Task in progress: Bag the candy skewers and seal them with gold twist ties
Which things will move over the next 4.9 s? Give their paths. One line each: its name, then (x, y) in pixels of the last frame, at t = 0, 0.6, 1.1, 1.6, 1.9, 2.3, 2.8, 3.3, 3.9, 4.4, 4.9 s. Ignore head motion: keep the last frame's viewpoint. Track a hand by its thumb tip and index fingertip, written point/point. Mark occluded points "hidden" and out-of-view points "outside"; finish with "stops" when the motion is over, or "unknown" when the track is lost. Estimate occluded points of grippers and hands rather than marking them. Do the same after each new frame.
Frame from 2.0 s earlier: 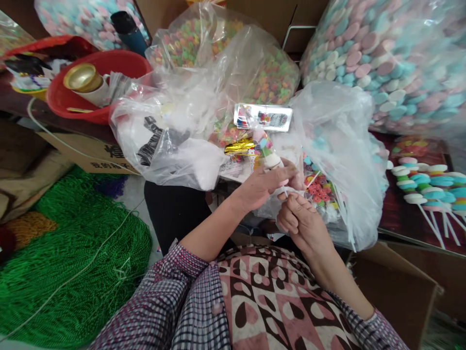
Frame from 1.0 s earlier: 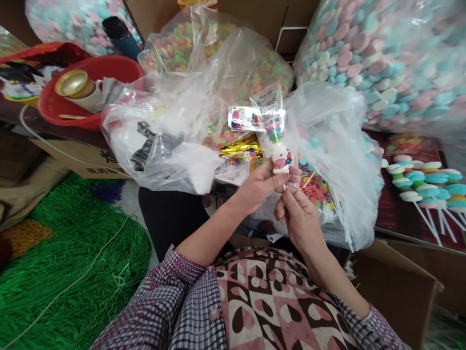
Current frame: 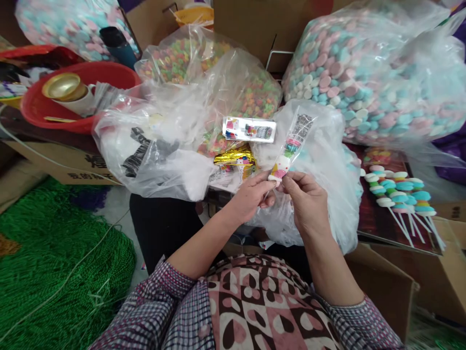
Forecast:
pastel candy skewer: (286, 160) (290, 171) (283, 167) (284, 169) (283, 170) (285, 170) (285, 171) (285, 173) (288, 174) stops
printed clear candy wrapper: (293, 144) (306, 160) (289, 157) (288, 162) (287, 164) (288, 163) (289, 166) (289, 167) (296, 168) stops
right hand: (283, 177)/(284, 178) (283, 188)/(283, 193) (281, 186)/(282, 183) (282, 185)/(279, 184) (279, 186)/(280, 184) (282, 187)/(280, 186) (282, 187)/(281, 185) (281, 187)/(279, 186) (281, 192)/(282, 193) (281, 189)/(284, 192) (284, 191)/(287, 194)

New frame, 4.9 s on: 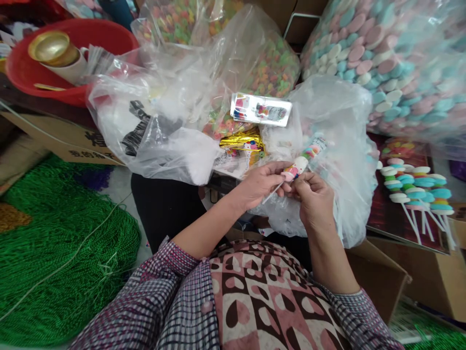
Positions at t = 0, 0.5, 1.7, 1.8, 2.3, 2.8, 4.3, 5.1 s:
pastel candy skewer: (302, 161) (309, 167) (300, 161) (300, 161) (299, 162) (299, 162) (307, 150) (288, 147)
printed clear candy wrapper: (307, 156) (318, 163) (302, 154) (302, 154) (301, 155) (301, 156) (308, 147) (287, 144)
left hand: (291, 178)/(298, 167) (289, 173)/(293, 166) (292, 179)/(291, 170) (293, 178)/(291, 170) (293, 178)/(291, 170) (294, 179)/(291, 171) (281, 175)/(281, 168) (288, 187)/(289, 189)
right hand: (293, 179)/(295, 182) (291, 185)/(294, 189) (296, 182)/(296, 178) (296, 182)/(296, 178) (297, 181)/(293, 181) (299, 181)/(294, 181) (280, 188)/(280, 192) (290, 181)/(290, 168)

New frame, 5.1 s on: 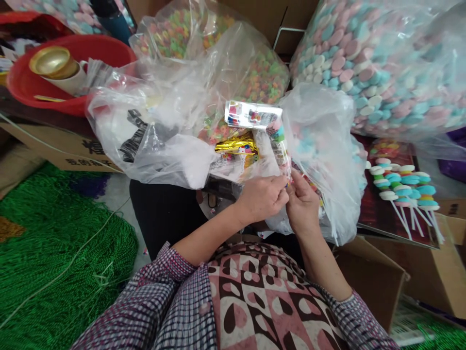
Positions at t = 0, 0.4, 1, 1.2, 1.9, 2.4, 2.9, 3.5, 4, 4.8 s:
pastel candy skewer: (280, 150) (278, 146) (273, 149) (263, 147) (296, 172) (294, 165) (301, 170) (303, 166) (218, 128) (235, 142)
printed clear candy wrapper: (279, 147) (278, 144) (273, 146) (262, 144) (297, 170) (295, 163) (302, 168) (304, 165) (218, 125) (235, 139)
left hand: (281, 188)/(282, 190) (283, 162)/(280, 174) (292, 170)/(289, 182) (282, 163)/(279, 174) (296, 194)/(294, 196) (285, 200)/(279, 197) (291, 200)/(288, 202) (292, 185)/(286, 197) (222, 143)/(227, 157) (238, 152)/(237, 163)
right hand: (283, 182)/(283, 170) (282, 184)/(276, 184) (271, 185)/(269, 199) (278, 185)/(274, 191) (292, 166)/(286, 155) (296, 169)/(281, 164) (294, 173)/(287, 161) (294, 167)/(291, 156) (252, 144)/(247, 144) (250, 152)/(250, 154)

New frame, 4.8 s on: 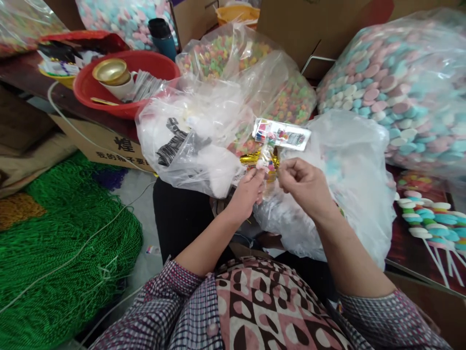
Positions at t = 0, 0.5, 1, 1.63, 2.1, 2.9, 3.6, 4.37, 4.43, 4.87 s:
pastel candy skewer: (265, 157) (282, 159) (295, 166) (297, 166) (293, 163) (303, 160) (279, 176) (397, 279) (427, 299) hidden
printed clear candy wrapper: (266, 155) (284, 156) (297, 164) (298, 163) (295, 160) (303, 158) (280, 175) (397, 279) (427, 299) hidden
gold twist tie: (278, 165) (275, 177) (282, 185) (285, 183) (283, 182) (315, 160) (284, 184) hidden hidden hidden
left hand: (267, 168)/(265, 177) (274, 173)/(277, 183) (283, 177)/(283, 197) (287, 175)/(285, 198) (285, 174)/(282, 196) (283, 210)/(320, 206) (274, 173)/(276, 211) (333, 249)/(349, 243) (324, 232)/(335, 227) (267, 166)/(266, 168)
right hand: (279, 169)/(278, 171) (278, 181)/(276, 181) (285, 184)/(288, 194) (287, 185)/(284, 187) (288, 185)/(281, 185) (322, 162)/(314, 170) (292, 188)/(284, 194) (393, 281)/(379, 272) (413, 306)/(404, 299) unknown

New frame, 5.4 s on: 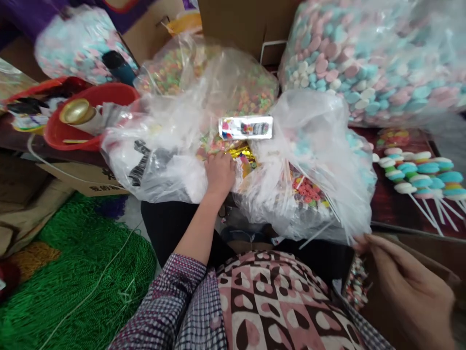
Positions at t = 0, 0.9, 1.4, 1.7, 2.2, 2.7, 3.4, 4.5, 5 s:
printed clear candy wrapper: hidden hidden (287, 200) (292, 191) (284, 194) (294, 198) (299, 198) (305, 183) (302, 186)
left hand: (229, 161)/(231, 162) (224, 155)/(227, 158) (286, 195)/(281, 200) (285, 193)/(277, 173) (278, 189)/(262, 199) (285, 187)/(268, 203) (288, 190)/(277, 204) (292, 172)/(282, 182) (283, 175)/(277, 186)
right hand: (364, 244)/(360, 234) (310, 244)/(304, 247) (291, 187)/(279, 182) (290, 193)/(281, 183) (308, 185)/(301, 206) (313, 189)/(303, 199) (321, 187)/(315, 211) (407, 200)/(405, 196) (417, 200)/(412, 195)

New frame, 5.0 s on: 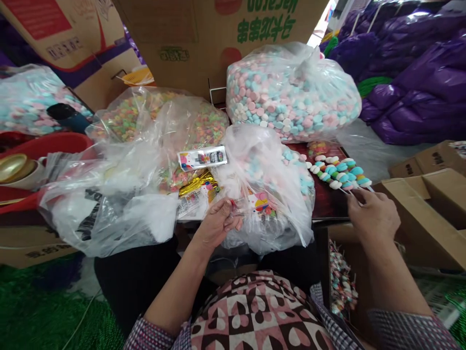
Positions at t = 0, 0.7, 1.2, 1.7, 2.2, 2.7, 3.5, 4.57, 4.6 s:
printed clear candy wrapper: (253, 205) (263, 218) (256, 212) (239, 199) (231, 201) (239, 208) (252, 228) (227, 205) (228, 205)
pastel candy skewer: (325, 177) (325, 177) (325, 177) (324, 177) (311, 183) (275, 210) (267, 225) (237, 206) (238, 206)
left hand: (234, 200)/(236, 209) (248, 208)/(245, 223) (246, 203)/(240, 216) (226, 196)/(229, 208) (221, 197)/(218, 210) (220, 200)/(224, 214) (242, 218)/(235, 227) (230, 192)/(232, 191) (231, 193)/(232, 191)
right hand: (348, 194)/(345, 191) (261, 229)/(256, 223) (285, 219)/(280, 222) (339, 195)/(335, 197) (328, 209)/(327, 207) (308, 224)/(300, 222) (295, 232)/(294, 235) (262, 232)/(260, 228) (263, 231)/(261, 228)

